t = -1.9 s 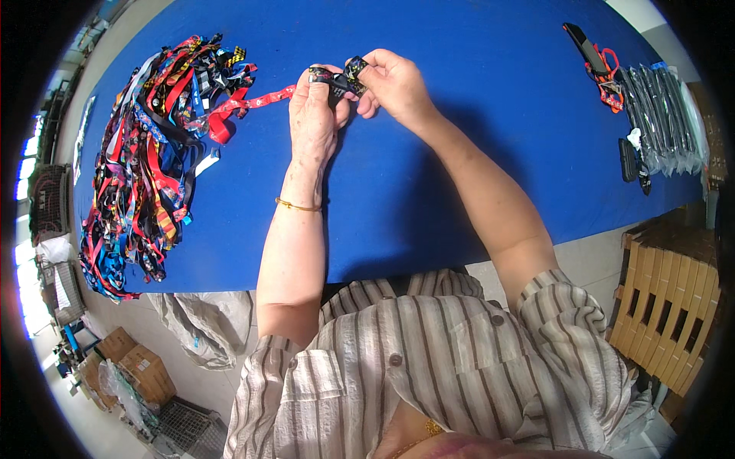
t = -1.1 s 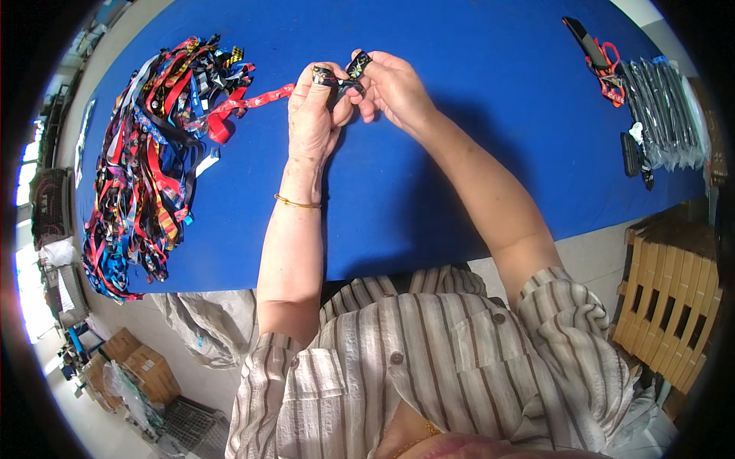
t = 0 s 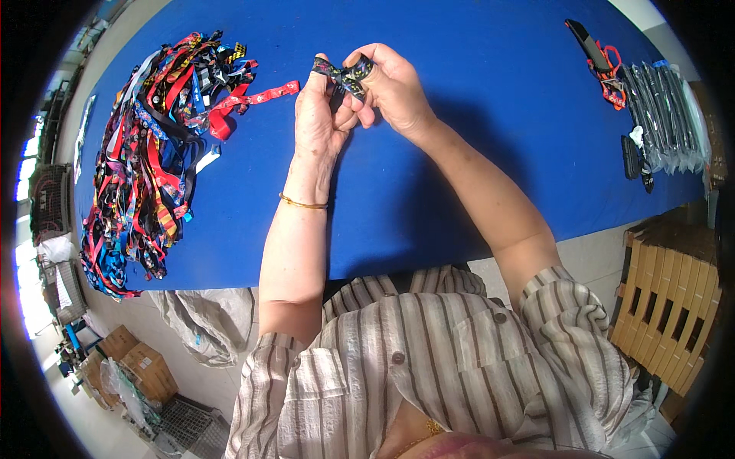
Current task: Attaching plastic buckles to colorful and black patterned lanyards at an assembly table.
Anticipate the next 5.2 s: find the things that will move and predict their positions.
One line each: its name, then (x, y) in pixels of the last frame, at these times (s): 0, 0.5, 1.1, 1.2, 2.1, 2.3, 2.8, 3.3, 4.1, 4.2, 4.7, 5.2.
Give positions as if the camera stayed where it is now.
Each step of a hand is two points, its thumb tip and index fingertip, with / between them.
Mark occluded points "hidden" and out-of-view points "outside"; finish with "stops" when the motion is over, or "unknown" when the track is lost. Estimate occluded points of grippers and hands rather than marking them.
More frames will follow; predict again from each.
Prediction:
black patterned lanyard: (345, 77) (343, 79) (343, 68) (337, 68) (334, 63) (342, 66) (353, 75) (366, 82) (372, 81) (369, 80) (379, 79) (378, 80)
left hand: (315, 58)/(344, 72) (319, 75)/(348, 70) (335, 69)/(343, 73) (330, 68)/(338, 73) (321, 70)/(329, 69) (322, 70)/(331, 67) (343, 76)/(347, 75) (356, 80)/(355, 83) (340, 89)/(345, 91) (326, 90)/(327, 91) (357, 96)/(368, 73) (361, 100)/(370, 74)
right hand: (353, 64)/(346, 68) (362, 54)/(348, 67) (363, 56)/(355, 65) (360, 58)/(352, 66) (349, 67)/(347, 66) (365, 48)/(367, 45) (358, 60)/(356, 60) (361, 59)/(357, 64) (370, 73)/(387, 72) (375, 67)/(393, 70) (390, 51)/(391, 49) (362, 61)/(358, 56)

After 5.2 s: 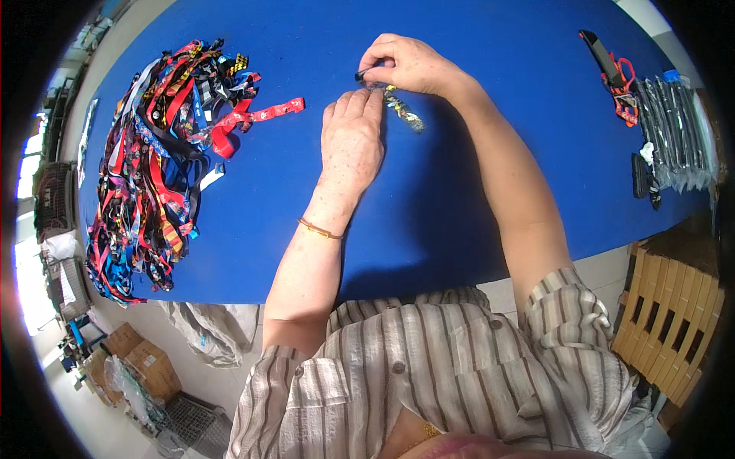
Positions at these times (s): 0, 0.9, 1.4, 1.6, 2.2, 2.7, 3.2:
right hand: (370, 74)/(366, 68) (387, 78)/(403, 71) (396, 81)/(402, 76) (395, 85)/(399, 77) stops

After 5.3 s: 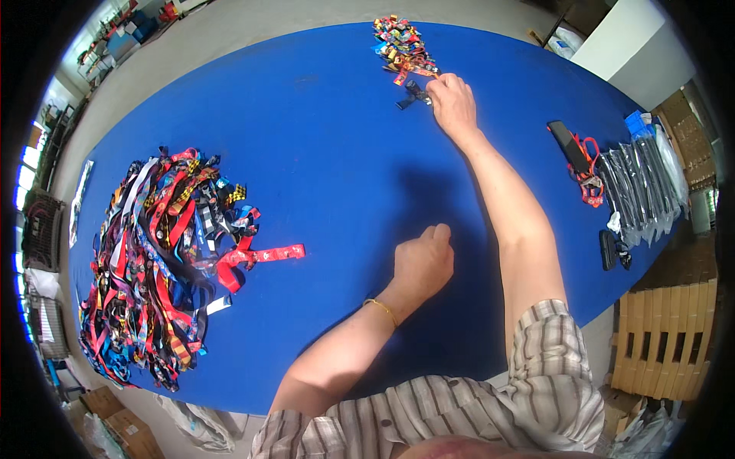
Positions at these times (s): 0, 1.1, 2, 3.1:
black patterned lanyard: (416, 93) (404, 70) stops
right hand: (432, 90)/(432, 91) (419, 67)/(418, 61) (401, 88)/(406, 73) (397, 85)/(405, 71)

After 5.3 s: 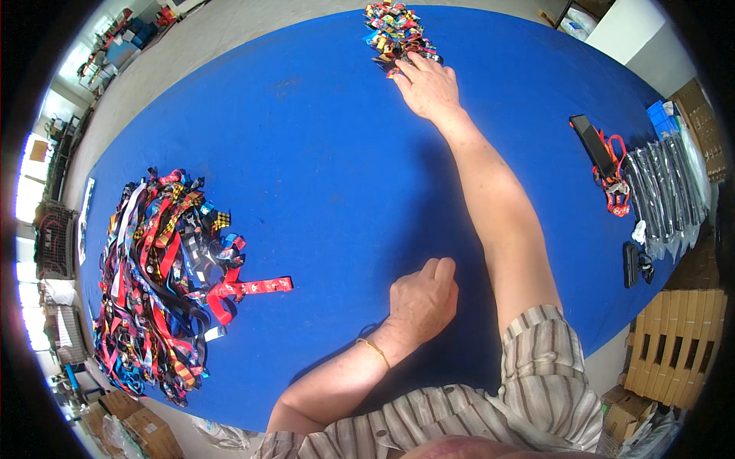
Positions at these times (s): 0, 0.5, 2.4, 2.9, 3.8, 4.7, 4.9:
left hand: (446, 277)/(448, 269) (445, 277)/(448, 269) outside unknown
right hand: (399, 76)/(403, 60) (396, 76)/(401, 67) (431, 151)/(433, 129) (419, 145)/(421, 122) stops

